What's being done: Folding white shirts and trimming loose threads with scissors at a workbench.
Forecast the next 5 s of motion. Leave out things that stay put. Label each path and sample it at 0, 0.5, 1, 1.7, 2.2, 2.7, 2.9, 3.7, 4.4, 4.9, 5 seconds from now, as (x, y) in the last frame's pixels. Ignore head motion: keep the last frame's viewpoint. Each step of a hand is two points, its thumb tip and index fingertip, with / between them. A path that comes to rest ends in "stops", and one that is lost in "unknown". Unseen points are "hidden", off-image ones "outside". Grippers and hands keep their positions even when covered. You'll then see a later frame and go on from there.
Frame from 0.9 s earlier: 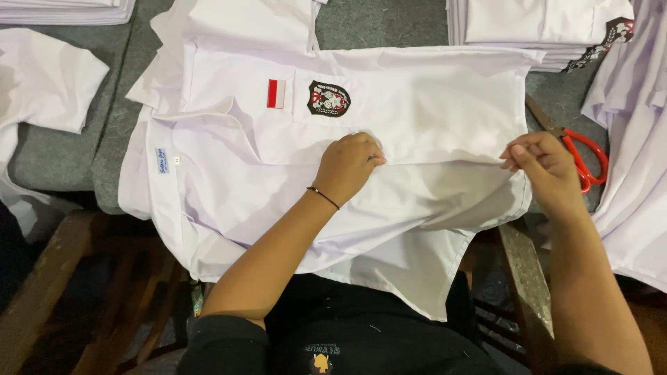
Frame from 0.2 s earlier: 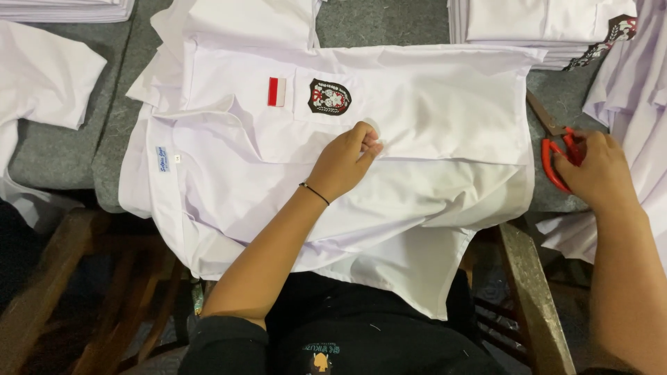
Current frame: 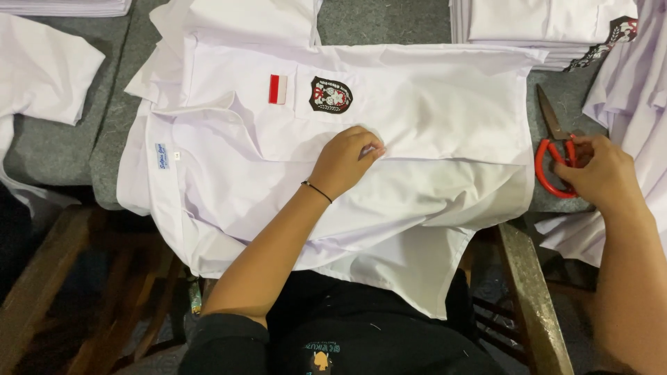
red-handled scissors: (560, 139) (558, 149) (458, 155) (446, 154) (445, 158) (445, 157) (460, 153) (443, 160) (442, 153) stops
left hand: (380, 151)/(379, 154) (374, 146)/(374, 153) (372, 146)/(373, 153) (372, 143)/(373, 151) (367, 145)/(374, 153) (368, 141)/(370, 148) (358, 140)/(368, 143) (366, 150)/(368, 155) (362, 148)/(368, 153) stops
right hand: (555, 165)/(577, 147) (553, 176)/(587, 162) (457, 181)/(469, 150) (447, 181)/(455, 154) (449, 182)/(459, 157) (449, 184)/(458, 159) (460, 180)/(473, 153) (450, 184)/(456, 153) (443, 178)/(448, 152) stops

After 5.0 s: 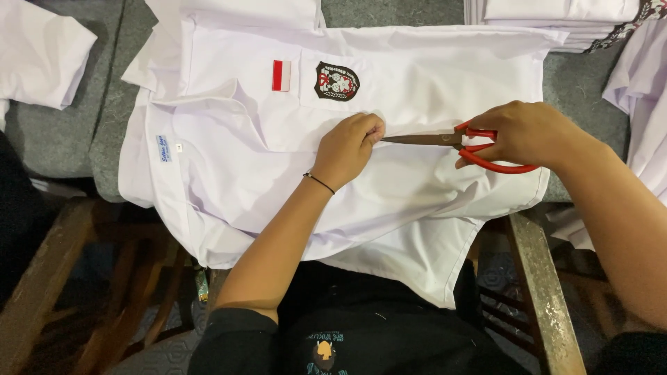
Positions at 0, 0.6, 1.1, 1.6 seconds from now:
red-handled scissors: (455, 140) (492, 131) (576, 143) (592, 137)
left hand: (368, 136)/(374, 143) (369, 121)/(371, 132) (380, 137)/(385, 136) (381, 131)/(390, 136)
right hand: (456, 166)/(462, 143) (491, 158)/(500, 126) (568, 162)/(590, 172) (581, 156)/(615, 147)

